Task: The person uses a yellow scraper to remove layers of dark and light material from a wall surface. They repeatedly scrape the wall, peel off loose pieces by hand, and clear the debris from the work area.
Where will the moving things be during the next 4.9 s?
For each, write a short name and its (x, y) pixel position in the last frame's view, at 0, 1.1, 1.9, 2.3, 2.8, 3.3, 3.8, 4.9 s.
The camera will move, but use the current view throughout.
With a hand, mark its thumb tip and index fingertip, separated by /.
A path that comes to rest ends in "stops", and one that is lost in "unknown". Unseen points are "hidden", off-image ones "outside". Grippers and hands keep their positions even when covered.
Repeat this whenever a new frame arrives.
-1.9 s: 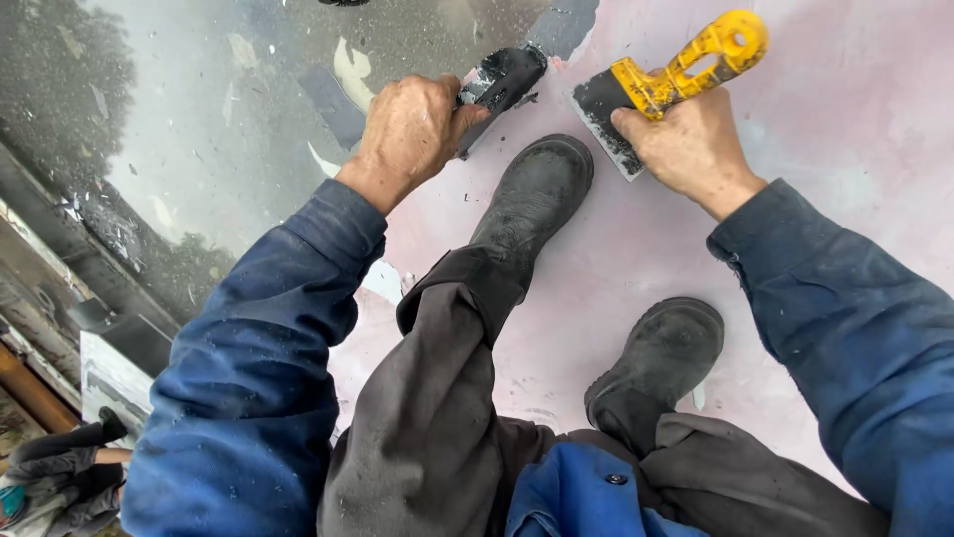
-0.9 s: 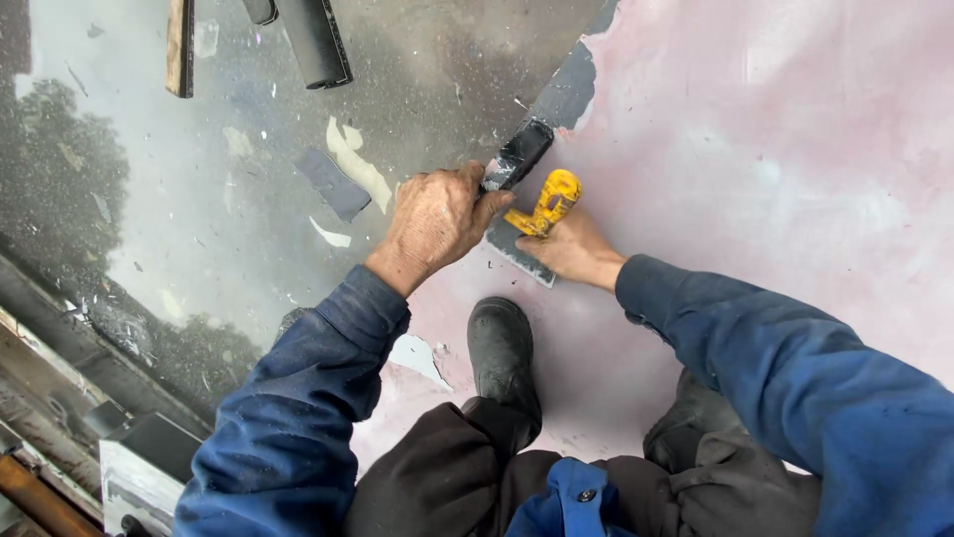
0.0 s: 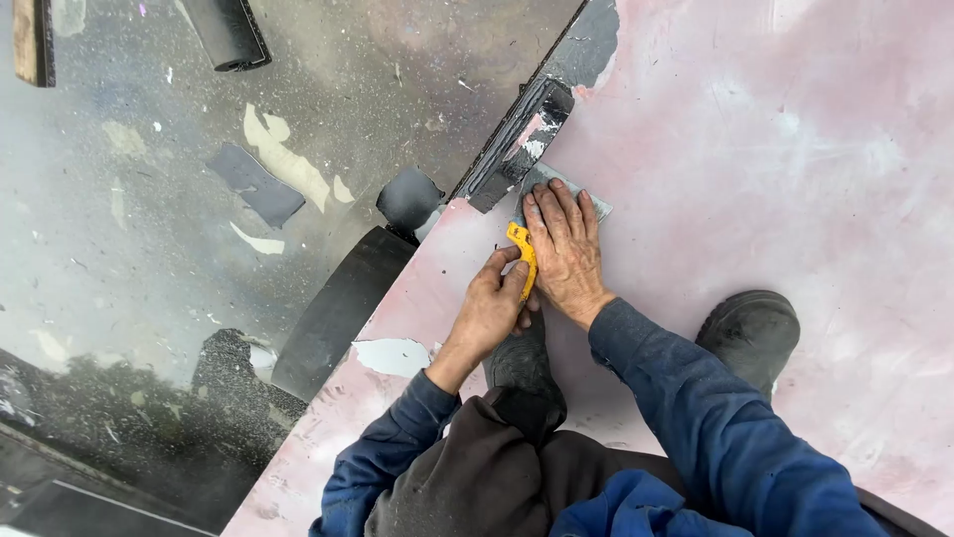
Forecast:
yellow-handled scraper: (523, 242) (518, 232) (525, 220) (516, 219) (520, 219) (547, 156) (543, 190) (536, 217)
left hand: (527, 269)/(526, 255) (523, 256)/(519, 244) (532, 242)/(529, 234) (518, 235)/(512, 224) (520, 238)/(519, 229) (543, 191)/(540, 188) (545, 211)/(541, 211) (537, 236)/(532, 241)
right hand: (528, 242)/(531, 197) (521, 238)/(528, 193) (530, 227)/(536, 182) (520, 224)/(528, 179) (523, 229)/(529, 179) (550, 162)/(562, 112) (542, 201)/(556, 151) (546, 201)/(552, 153)

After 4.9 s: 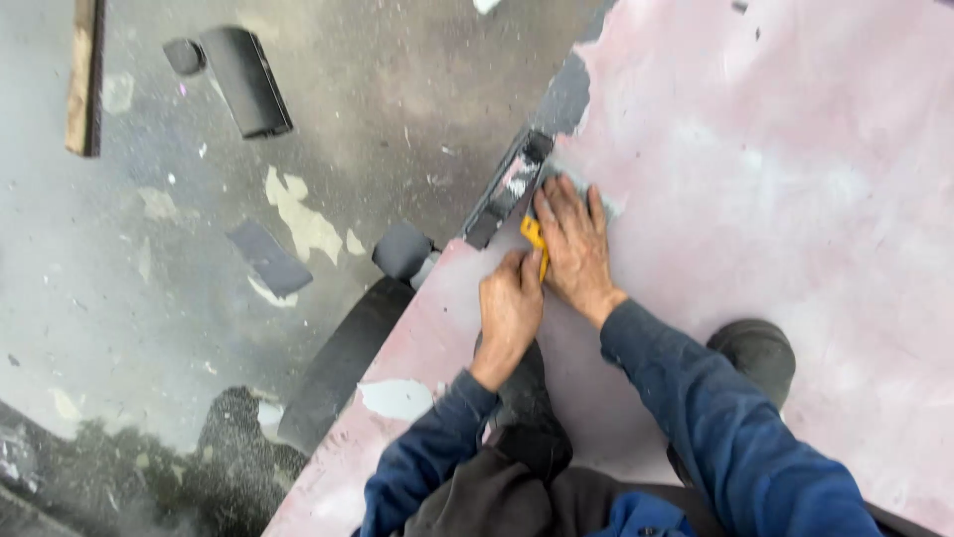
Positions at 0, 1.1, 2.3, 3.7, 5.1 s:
yellow-handled scraper: (534, 234) (561, 225) (513, 303) (510, 296) outside
left hand: (535, 251)/(531, 258) (583, 262)/(559, 243) (490, 284)/(500, 297) (488, 262)/(500, 269) (485, 144)/(493, 138)
right hand: (542, 219)/(545, 174) (558, 224)/(565, 180) (510, 286)/(488, 265) (511, 289)/(490, 262) (935, 479)/outside

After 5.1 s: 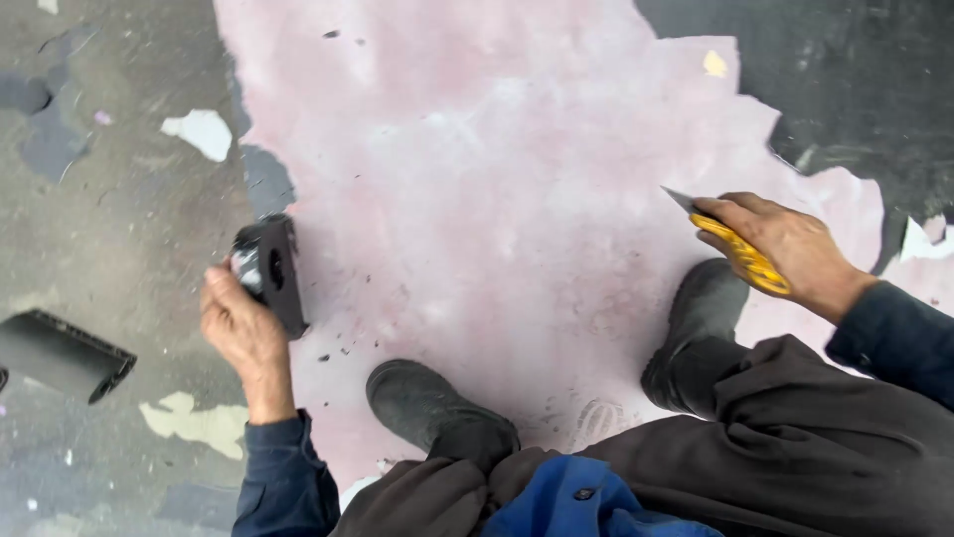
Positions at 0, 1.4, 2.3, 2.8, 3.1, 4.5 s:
yellow-handled scraper: (718, 231) (812, 169) (804, 255) (823, 197) (808, 200) outside
narrow dark gray paint strip: hidden (845, 144) (820, 146) (891, 125) (922, 107) outside
left hand: (215, 272)/(233, 260) (897, 52)/(812, 69) (801, 133)/(782, 153) (878, 114)/(868, 127) (946, 66)/(933, 77) outside
right hand: (709, 242)/(706, 205) (822, 191)/(796, 174) (819, 266)/(797, 278) (828, 204)/(807, 208) (814, 205)/(794, 206) outside

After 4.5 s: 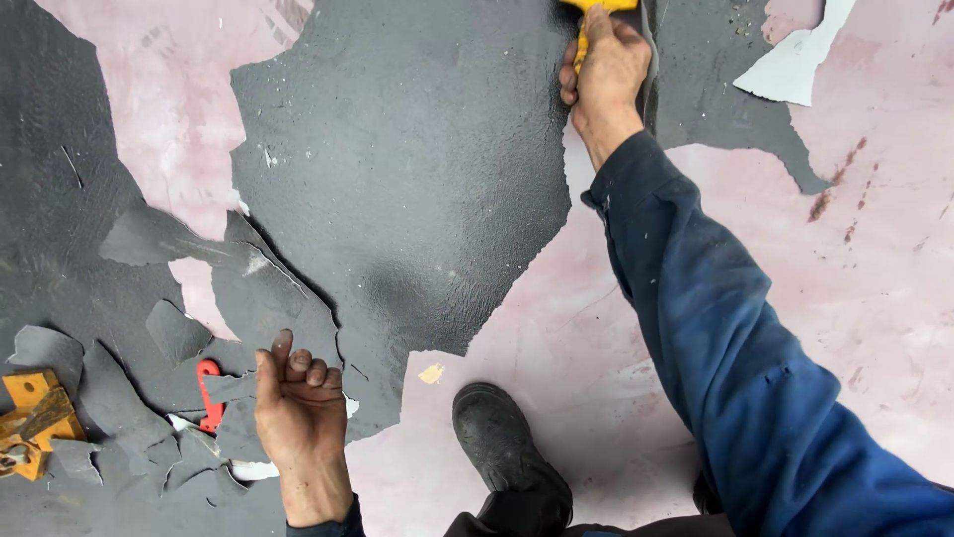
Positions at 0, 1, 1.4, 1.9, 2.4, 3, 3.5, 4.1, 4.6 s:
yellow-handled scraper: (593, 7) (676, 182) (723, 44) (725, 92) (632, 246) (545, 206) (598, 271) (561, 241) (545, 239)
dark gray paint sheet with pointed tail: (698, 82) (681, 70) outside outside (116, 429) stops
broad gray paint sheet with white underside: hidden hidden hidden hidden (501, 168) (501, 168) (501, 168) (501, 168) (513, 189)
left hand: (257, 359)/(287, 341) (675, 49)/(671, 79) outside outside (311, 291)/(325, 279) (476, 316)/(428, 270) (494, 310)/(451, 256) (552, 261)/(506, 199) (523, 255)/(490, 205)
right hand: (594, 16)/(581, 33) (675, 196)/(662, 206) (746, 9)/(725, 18) (724, 112)/(719, 112) (646, 264)/(641, 260) (558, 224)/(563, 211) (609, 287)/(614, 280) (563, 263)/(563, 258) (544, 260)/(546, 253)

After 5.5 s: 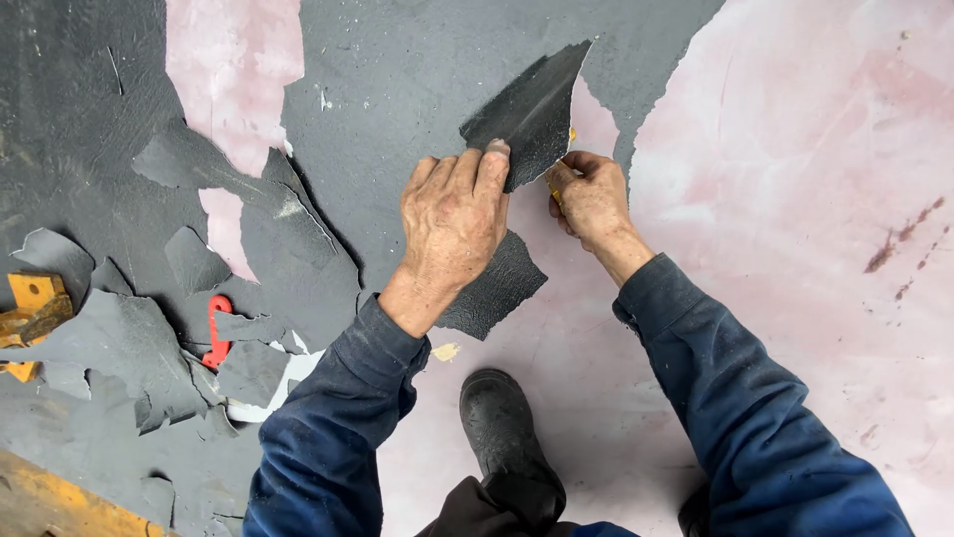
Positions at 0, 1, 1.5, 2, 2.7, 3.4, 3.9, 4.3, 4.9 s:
yellow-handled scraper: (563, 157) (463, 35) (435, 23) outside (583, 319) (540, 284) (518, 285) (473, 266) (393, 205)
broad gray paint sheet with white underside: (529, 112) (188, 192) (278, 341) (293, 343) stops
long gray paint sheet with white underside: hidden (386, 154) (386, 154) (386, 154) (386, 154) (386, 154) (437, 216) (409, 203) (301, 212)
left hand: (496, 183)/(500, 144) (151, 323)/(137, 322) (211, 421)/(204, 413) (268, 357)/(227, 359) (519, 315)/(484, 269) (523, 303)/(504, 266) (475, 320)/(472, 278) (399, 304)/(395, 290) (259, 314)/(256, 325)
right hand: (553, 168)/(546, 167) (469, 53)/(463, 61) (432, 31)/(429, 41) outside/(554, 20) (590, 339)/(597, 323) (538, 305)/(535, 301) (526, 299)/(524, 298) (482, 278)/(486, 268) (398, 215)/(404, 210)

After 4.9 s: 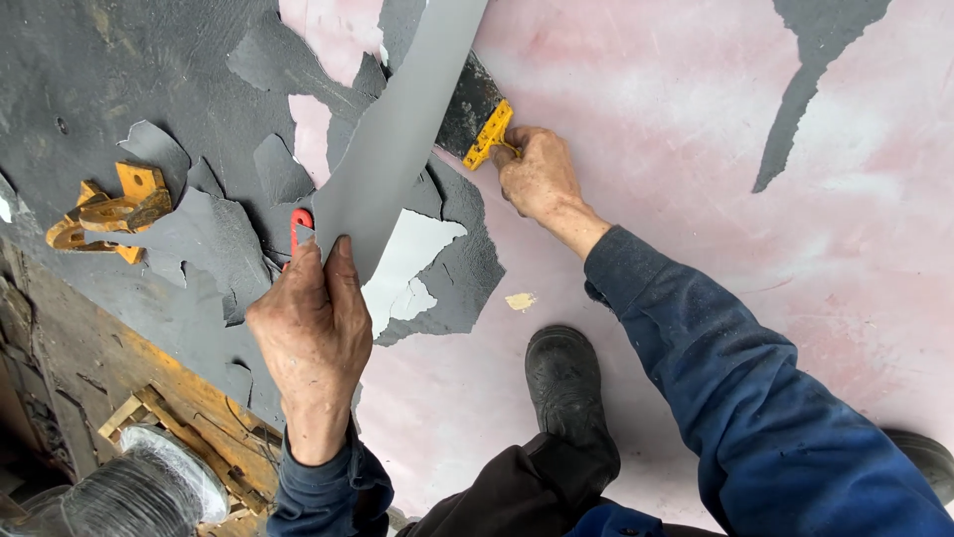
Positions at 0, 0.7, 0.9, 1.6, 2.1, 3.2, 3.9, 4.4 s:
yellow-handled scraper: (487, 136) (493, 89) (494, 26) (547, 168) (538, 284) (497, 272) (417, 244) (388, 310)
long gray paint sheet with white underside: (395, 134) (354, 108) (353, 109) (66, 242) (234, 284) (234, 284) hidden hidden
large jagged gray paint sheet: hidden hidden hidden (447, 253) (447, 253) (426, 254) (131, 353) (82, 486)
left hand: (347, 245)/(343, 255) (286, 251)/(280, 251) (282, 255)/(274, 241) (86, 413)/(78, 407) (500, 292)/(449, 256) (425, 285)/(421, 286) (152, 390)/(179, 400) outside
right hand: (493, 148)/(498, 143) (491, 105)/(495, 98) (503, 39)/(500, 48) (555, 196)/(565, 183) (548, 297)/(555, 286) (502, 282)/(513, 269) (418, 260)/(438, 247) (390, 322)/(407, 309)

